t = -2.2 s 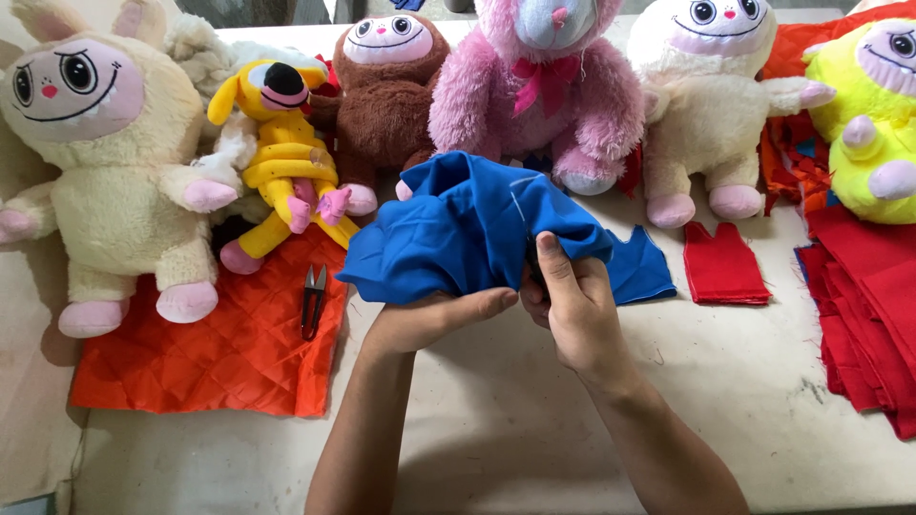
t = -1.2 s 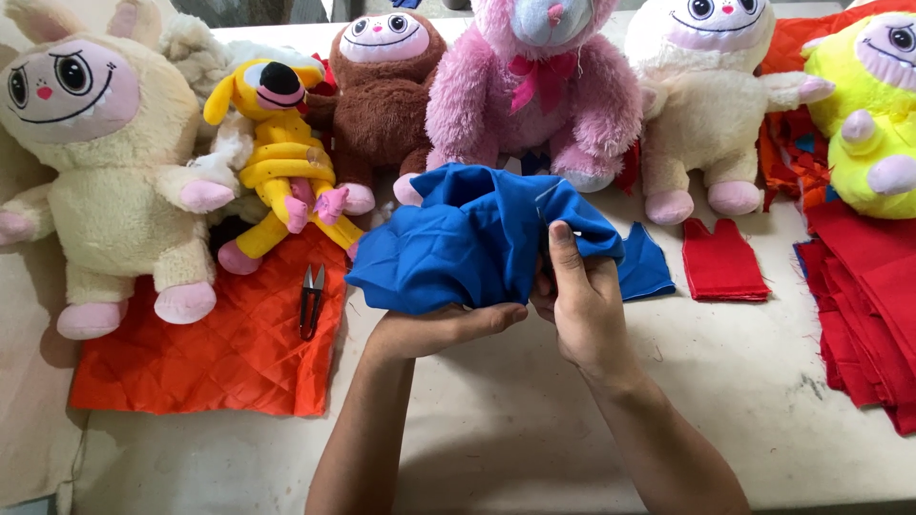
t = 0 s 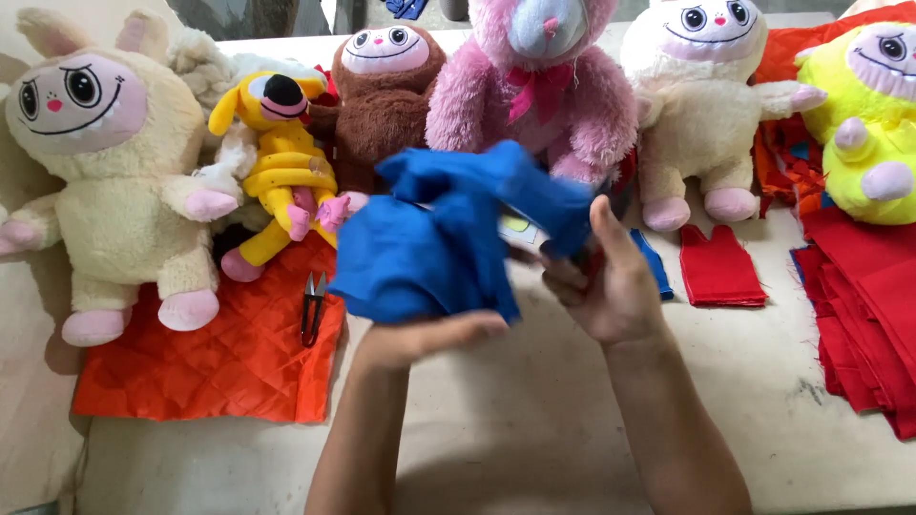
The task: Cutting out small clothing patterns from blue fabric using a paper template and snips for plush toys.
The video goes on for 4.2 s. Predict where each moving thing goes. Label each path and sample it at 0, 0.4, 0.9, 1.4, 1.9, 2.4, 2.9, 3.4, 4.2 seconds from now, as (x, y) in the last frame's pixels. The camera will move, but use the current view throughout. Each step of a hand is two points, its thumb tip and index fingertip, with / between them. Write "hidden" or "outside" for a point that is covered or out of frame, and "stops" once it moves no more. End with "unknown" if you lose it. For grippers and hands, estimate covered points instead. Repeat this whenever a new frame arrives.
large blue fabric: (444, 240) (596, 338) (543, 369) (551, 366) (535, 335) (511, 328) (491, 320) (489, 320) (501, 334)
red-handled thread snips: (570, 257) (692, 200) (631, 244) (626, 222) (621, 268) (522, 275) (509, 269) (502, 273) (507, 282)
left hand: (387, 442)/(450, 399) (378, 495)/(448, 452) (492, 289)/(450, 290) (478, 276)/(516, 288) (497, 273)/(483, 221) (468, 280)/(447, 212) (455, 273)/(434, 201) (449, 274)/(429, 200) (468, 280)/(450, 205)
right hand: (601, 199)/(548, 222) (661, 218)/(637, 180) (564, 269)/(579, 276) (563, 233)/(563, 212) (611, 280)/(595, 258) (535, 271)/(519, 287) (516, 262)/(508, 297) stops

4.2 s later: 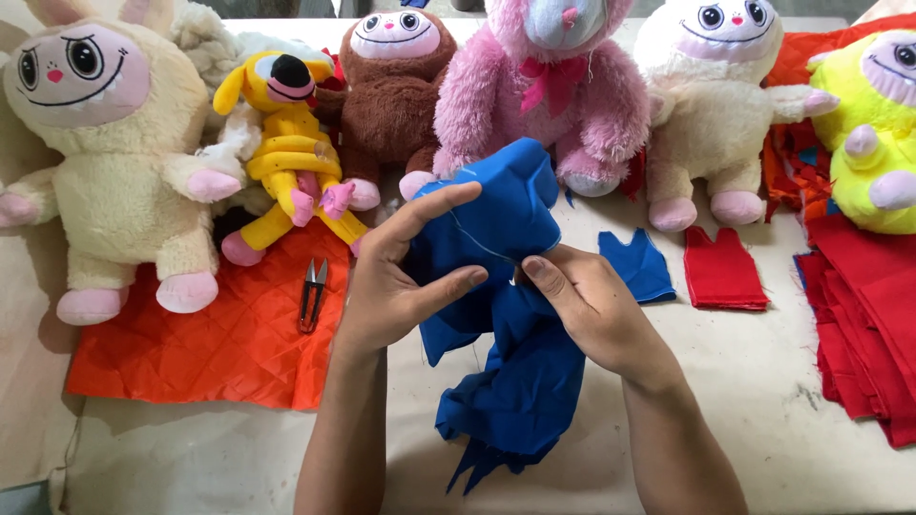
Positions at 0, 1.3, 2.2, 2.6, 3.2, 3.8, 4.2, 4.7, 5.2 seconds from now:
red-handled thread snips: (521, 275) (519, 274) (516, 263) stops
left hand: (486, 270)/(470, 192) (486, 279)/(476, 197) (495, 278)/(486, 196) (497, 277)/(487, 197) (502, 274)/(493, 198) (499, 265)/(486, 188) (511, 274)/(507, 199) (504, 270)/(490, 191) (510, 282)/(499, 199)
right hand: (527, 257)/(522, 293) (526, 264)/(528, 296) (519, 262)/(516, 296) (518, 258)/(513, 288) (519, 258)/(507, 280) (522, 248)/(527, 285) (519, 251)/(512, 275) (521, 250)/(521, 285) (521, 252)/(516, 284)

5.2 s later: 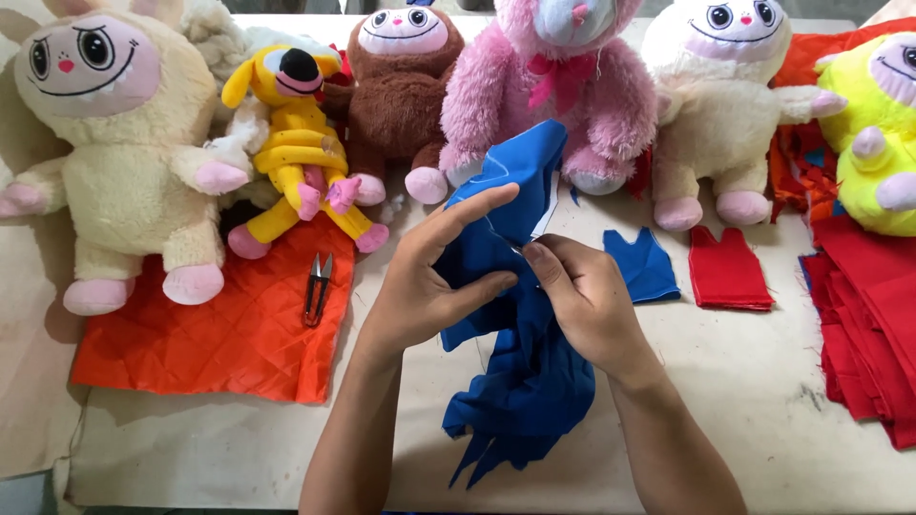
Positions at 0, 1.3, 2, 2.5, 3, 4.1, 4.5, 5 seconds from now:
large blue fabric: (524, 322) (523, 327) (526, 329) (524, 335) (527, 339) (524, 341) stops
left hand: (518, 276)/(508, 193) (512, 250)/(520, 190) (532, 264)/(522, 180) (538, 270)/(526, 181) (541, 280)/(535, 190) (507, 254)/(515, 205) (512, 266)/(521, 205) (515, 270)/(525, 209)
right hand: (528, 247)/(522, 280) (542, 244)/(556, 285) (545, 233)/(528, 282) (539, 228)/(522, 275) (544, 234)/(528, 279) (533, 234)/(536, 300) (531, 237)/(542, 298) (533, 237)/(543, 294)

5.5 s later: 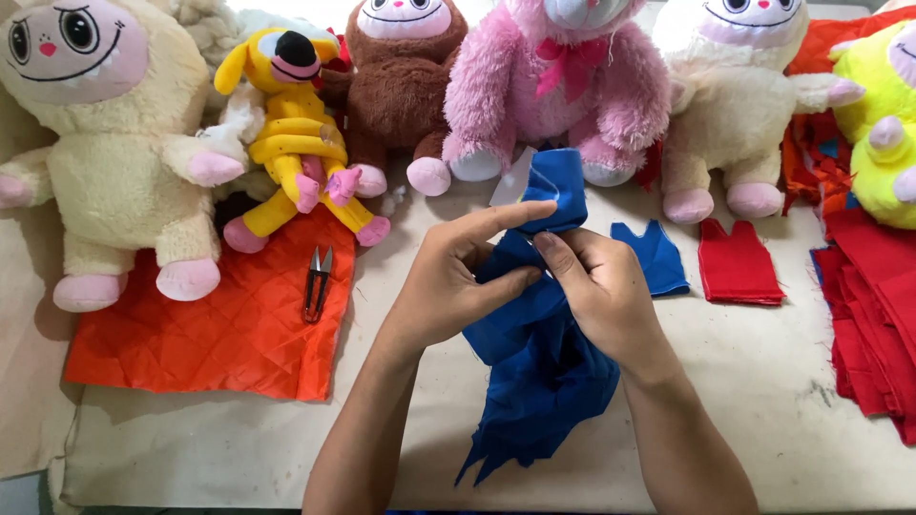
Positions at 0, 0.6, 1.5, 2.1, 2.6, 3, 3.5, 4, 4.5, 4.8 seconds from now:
small chalk-marked blue fabric piece: hidden hidden hidden (541, 219) (564, 232) (557, 226) (555, 226) (549, 238) (516, 245) (530, 254)
red-handled thread snips: (534, 243) (534, 251) (535, 247) (637, 225) (635, 218) (643, 214) (655, 208) (632, 215) (596, 224) (611, 220)
left hand: (535, 275)/(549, 203) (521, 271)/(523, 181) (534, 294)/(543, 197) (501, 234)/(524, 215) (537, 263)/(544, 218) (511, 226)/(519, 223) (529, 264)/(518, 171) (518, 239)/(532, 217) (509, 220)/(516, 213) (536, 241)/(537, 230)
right hand: (547, 230)/(560, 290) (549, 227)/(550, 287) (546, 229)/(550, 289) (598, 230)/(588, 216) (571, 221)/(580, 219) (596, 216)/(607, 217) (603, 203)/(609, 175) (581, 221)/(582, 197) (550, 264)/(554, 222) (547, 222)/(571, 247)

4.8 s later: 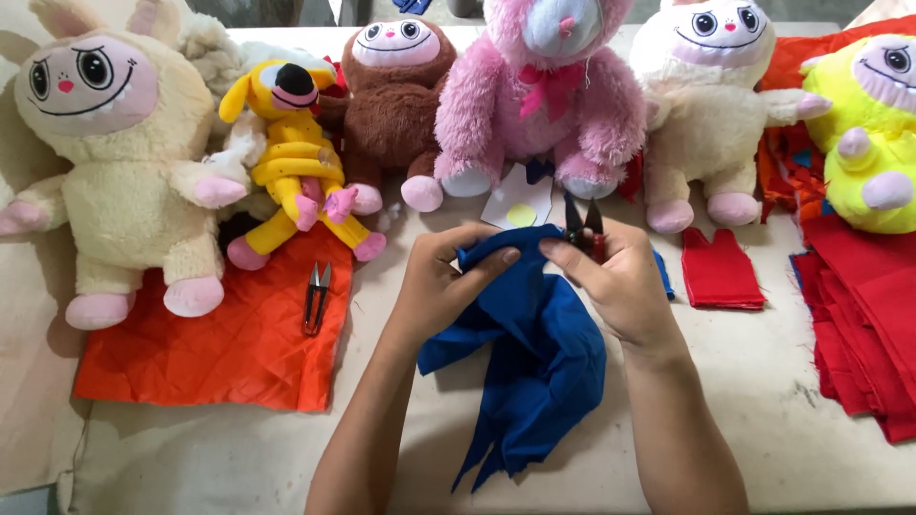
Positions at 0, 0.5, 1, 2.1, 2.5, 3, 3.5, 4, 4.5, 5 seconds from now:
small chalk-marked blue fabric piece: (512, 265) (544, 211) (577, 219) (526, 261) (555, 216) (540, 201) (531, 205) (482, 179) (480, 182) (488, 185)
red-handled thread snips: (584, 232) (622, 210) (660, 202) (597, 234) (656, 201) (620, 206) (606, 208) (558, 218) (520, 221) (519, 220)
left hand: (518, 253)/(518, 242) (526, 215)/(502, 163) (536, 245)/(562, 226) (511, 230)/(512, 202) (508, 219)/(523, 205) (519, 214)/(531, 198) (507, 210)/(429, 147) (490, 209)/(468, 171) (491, 208)/(466, 167) (503, 217)/(466, 169)
right hand: (526, 234)/(549, 257) (560, 195)/(572, 193) (591, 191)/(602, 168) (544, 245)/(541, 236) (595, 195)/(601, 186) (568, 200)/(579, 193) (558, 205)/(566, 203) (587, 190)/(529, 219) (538, 199)/(497, 249) (529, 206)/(496, 252)

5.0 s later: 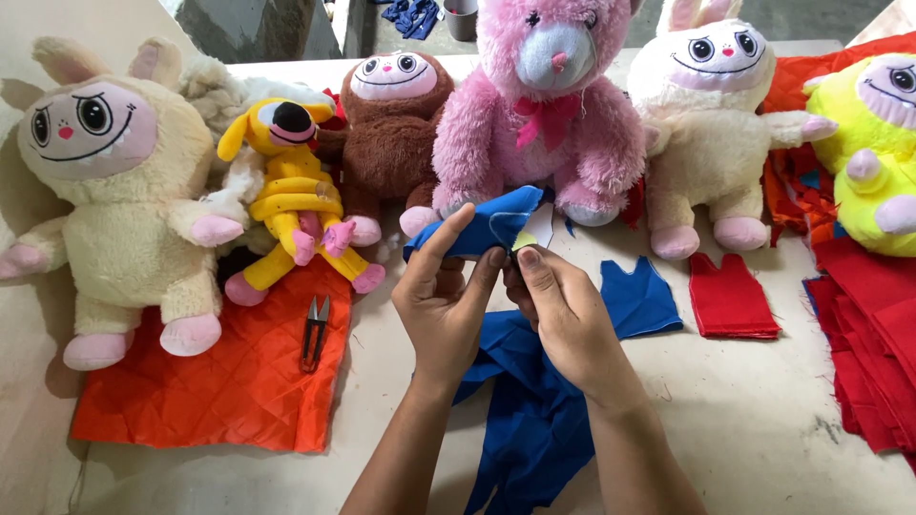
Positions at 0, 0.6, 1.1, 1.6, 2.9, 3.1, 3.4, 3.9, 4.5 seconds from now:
small chalk-marked blue fabric piece: (484, 226) (480, 224) (470, 219) (490, 222) (490, 222) (497, 225) (493, 225) (488, 227) (462, 217)
red-handled thread snips: (517, 260) (511, 262) (510, 262) (521, 261) (520, 261) (524, 253) (518, 260) (511, 259) (549, 266)
left hand: (500, 258)/(461, 211) (498, 257)/(459, 208) (494, 254)/(449, 199) (509, 262)/(463, 196) (506, 264)/(453, 200) (514, 266)/(463, 202) (507, 259)/(463, 200) (499, 257)/(456, 205) (483, 250)/(424, 195)
right hand: (527, 246)/(494, 292) (525, 247)/(500, 296) (524, 244)/(490, 280) (534, 247)/(505, 295) (533, 246)/(492, 279) (542, 246)/(500, 277) (539, 242)/(506, 261) (524, 247)/(493, 282) (568, 242)/(548, 307)

